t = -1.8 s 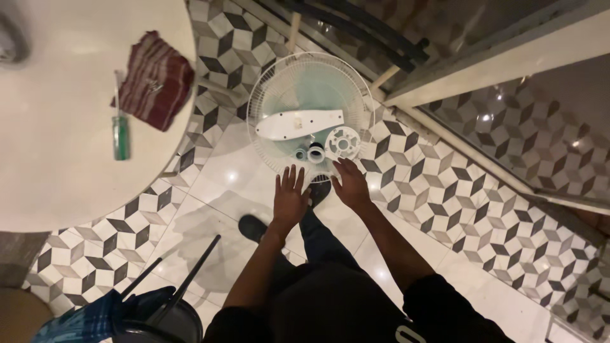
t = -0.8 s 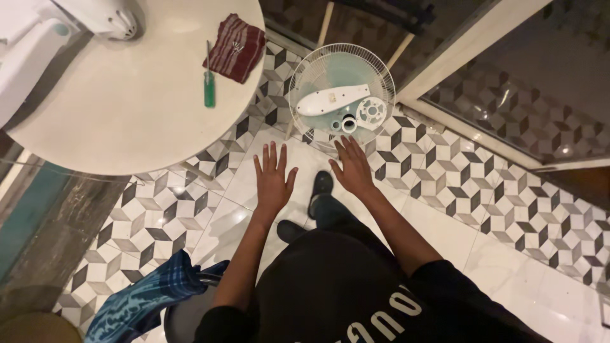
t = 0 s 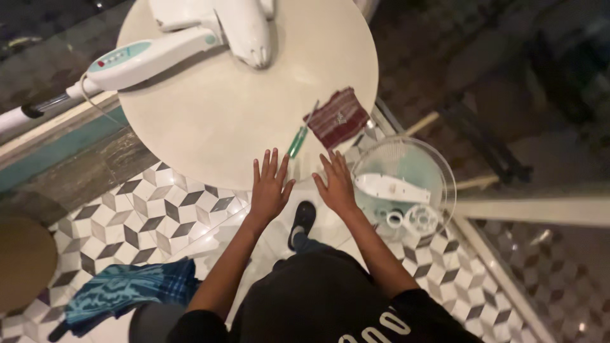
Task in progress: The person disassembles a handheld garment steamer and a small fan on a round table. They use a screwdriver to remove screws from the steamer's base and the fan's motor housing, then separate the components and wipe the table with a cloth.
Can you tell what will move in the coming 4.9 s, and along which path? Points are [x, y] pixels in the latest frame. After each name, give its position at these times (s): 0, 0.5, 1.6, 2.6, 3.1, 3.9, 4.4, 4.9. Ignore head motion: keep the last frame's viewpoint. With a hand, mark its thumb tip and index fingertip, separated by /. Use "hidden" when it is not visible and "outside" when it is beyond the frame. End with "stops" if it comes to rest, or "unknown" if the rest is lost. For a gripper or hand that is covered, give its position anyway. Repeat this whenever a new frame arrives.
white fan body with teal control panel and motor: [157, 54] [157, 54] [157, 54] [157, 54] [157, 54] [146, 40] [147, 39] [141, 38]
white plastic motor cover: [245, 30] [245, 30] [245, 30] [245, 30] [245, 30] outside outside [243, 6]
white and chrome fan pole: [24, 114] [24, 114] [24, 114] [24, 114] [24, 114] outside outside outside
green-handled screwdriver: [302, 132] [302, 132] [273, 90] [279, 103] stops
left hand: [294, 181]/[286, 155] [280, 161]/[268, 136] [213, 125]/[212, 100] [204, 127]/[203, 124] [198, 92]/[200, 80] [207, 34]/[200, 15] [204, 37]/[201, 19] [198, 37]/[193, 17]
right hand: [315, 174]/[322, 155] [298, 152]/[300, 133] [269, 122]/[278, 102] [249, 130]/[252, 107] [235, 111]/[244, 95] [226, 17]/outside [227, 19]/outside [220, 24]/outside

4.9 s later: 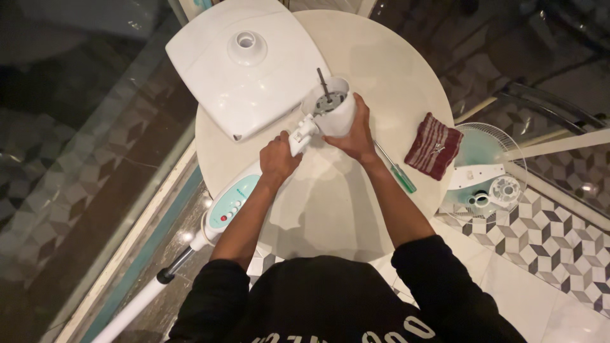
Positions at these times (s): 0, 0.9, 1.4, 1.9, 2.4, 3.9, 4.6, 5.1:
white fan body with teal control panel and motor: [248, 184] [250, 208] [255, 211] [258, 211] [257, 209] [296, 181] [330, 130] [330, 123]
white plastic motor cover: [335, 111] [348, 150] [357, 162] [360, 167] [360, 165] [377, 148] [397, 159] [395, 151]
white and chrome fan pole: [143, 299] [113, 298] [114, 297] [112, 299] [111, 296] [161, 276] hidden hidden
left hand: [300, 157]/[287, 141] [303, 189]/[293, 174] [320, 192]/[307, 170] [321, 194]/[311, 172] [319, 192]/[310, 173] [343, 155]/[331, 133] [375, 96]/[358, 66] [364, 100]/[347, 79]
right hand: [324, 139]/[357, 95] [332, 180]/[375, 143] [341, 185]/[381, 149] [349, 194]/[383, 147] [349, 190]/[383, 146] [361, 173]/[403, 140] [386, 181]/[421, 154] [387, 174]/[420, 142]

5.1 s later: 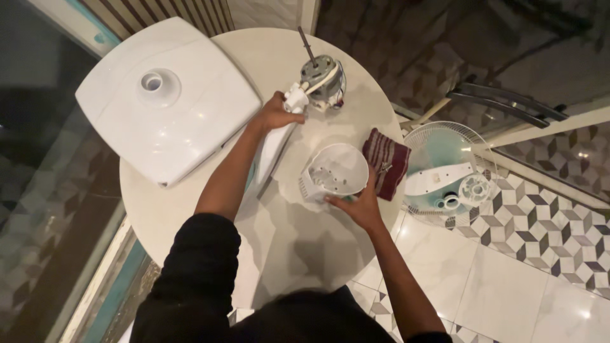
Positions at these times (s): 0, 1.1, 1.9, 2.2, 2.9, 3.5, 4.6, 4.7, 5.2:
white fan body with teal control panel and motor: [274, 148] [280, 150] [274, 149] [267, 148] [263, 139] [271, 146] [279, 160] stops
white plastic motor cover: [336, 172] [338, 165] [337, 170] [336, 171] [333, 171] [334, 172] [334, 180] [331, 189] [324, 198]
white and chrome fan pole: hidden hidden [153, 314] [138, 325] [128, 330] hidden [183, 322] stops
left hand: [302, 120]/[286, 99] [311, 117]/[300, 107] [256, 207]/[230, 170] [251, 197]/[230, 167] [249, 184]/[227, 160] [264, 193]/[239, 170] [264, 217]/[245, 193] [259, 220]/[241, 195] [245, 275]/[213, 264]
right hand: [327, 199]/[359, 161] [329, 192]/[358, 155] [321, 194]/[358, 162] [318, 197]/[359, 166] [316, 195]/[358, 166] [316, 195]/[358, 165] [317, 206]/[355, 177] [316, 211]/[355, 180] [317, 225]/[343, 184]

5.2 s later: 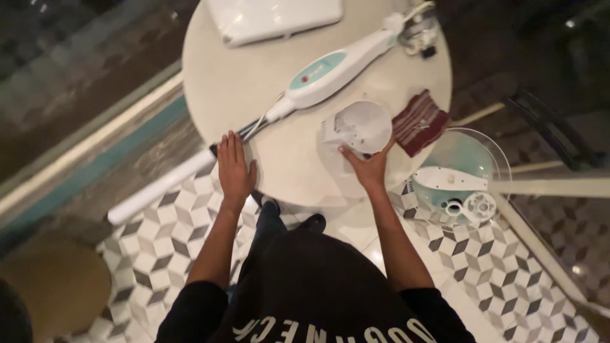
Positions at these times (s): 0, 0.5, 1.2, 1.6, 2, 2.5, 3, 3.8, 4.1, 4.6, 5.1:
white fan body with teal control panel and motor: [341, 65] [341, 65] [331, 72] [347, 70] [349, 74] [347, 76] [346, 89] stops
white plastic motor cover: [360, 129] [352, 128] [356, 135] [357, 139] [352, 140] [350, 139] [349, 158] [360, 206] [391, 225] [427, 242] [439, 243]
white and chrome fan pole: [176, 178] [176, 178] [157, 171] [160, 165] [161, 164] [162, 166] [181, 165] stops
left hand: [255, 162]/[237, 133] [220, 175]/[192, 152] [209, 154]/[205, 144] [212, 153]/[212, 134] [214, 154]/[205, 131] [239, 150]/[227, 115] [300, 155]/[300, 120] [330, 227]/[339, 177] [362, 243]/[371, 197] [404, 267]/[409, 221] [420, 258]/[425, 217]
right hand: [341, 149]/[383, 125] [335, 152]/[380, 124] [333, 153]/[385, 138] [331, 154]/[385, 145] [325, 153]/[379, 144] [322, 152]/[377, 145] [321, 171]/[378, 166] [337, 218]/[387, 213] [369, 238]/[417, 231] [416, 263]/[450, 251] [437, 262]/[458, 261]

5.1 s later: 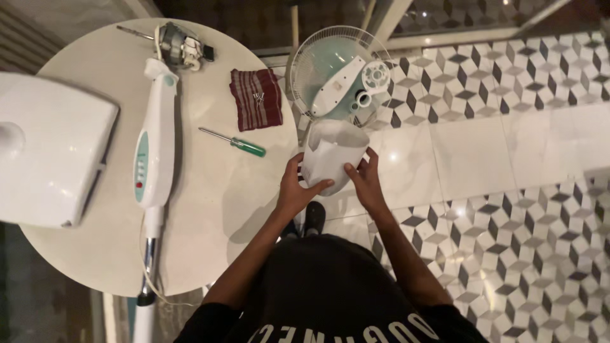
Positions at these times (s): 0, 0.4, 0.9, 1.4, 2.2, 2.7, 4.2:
white plastic motor cover: [334, 155] [331, 161] [358, 153] [403, 140] [358, 97] [331, 89] [311, 85]
left hand: [332, 183]/[305, 152] [323, 184]/[304, 156] [349, 173]/[330, 151] [397, 151]/[377, 140] [351, 104]/[337, 112] [332, 92]/[319, 91] [318, 108]/[298, 100]
right hand: [347, 167]/[362, 146] [343, 172]/[360, 156] [372, 161]/[385, 146] [419, 146]/[422, 125] [368, 117]/[378, 95] [341, 106]/[349, 98] [331, 117]/[331, 111]

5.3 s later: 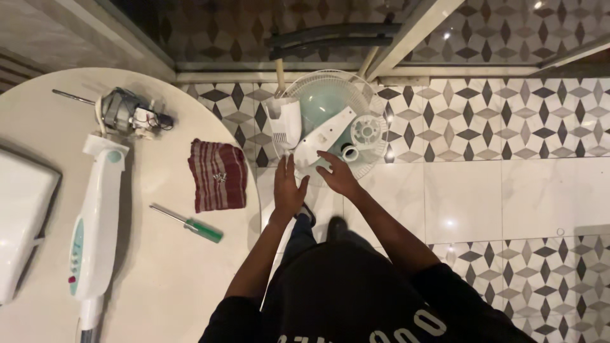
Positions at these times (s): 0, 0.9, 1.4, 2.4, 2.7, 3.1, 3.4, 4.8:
white fan body with teal control panel and motor: [98, 224] [98, 224] [98, 224] [98, 224] [98, 224] [98, 224] [98, 224] [86, 219]
white and chrome fan pole: [88, 336] [88, 336] [88, 336] [88, 336] [88, 336] [88, 336] [88, 336] outside
left hand: [307, 178]/[291, 155] [331, 252]/[307, 237] [299, 291]/[270, 288] outside outside outside outside outside
right hand: [318, 168]/[319, 152] [348, 212]/[342, 194] [314, 227]/[305, 212] [182, 315]/[166, 305] [168, 320]/[150, 311] [136, 311]/[118, 307] [123, 312]/[104, 311] [91, 309]/[77, 315]

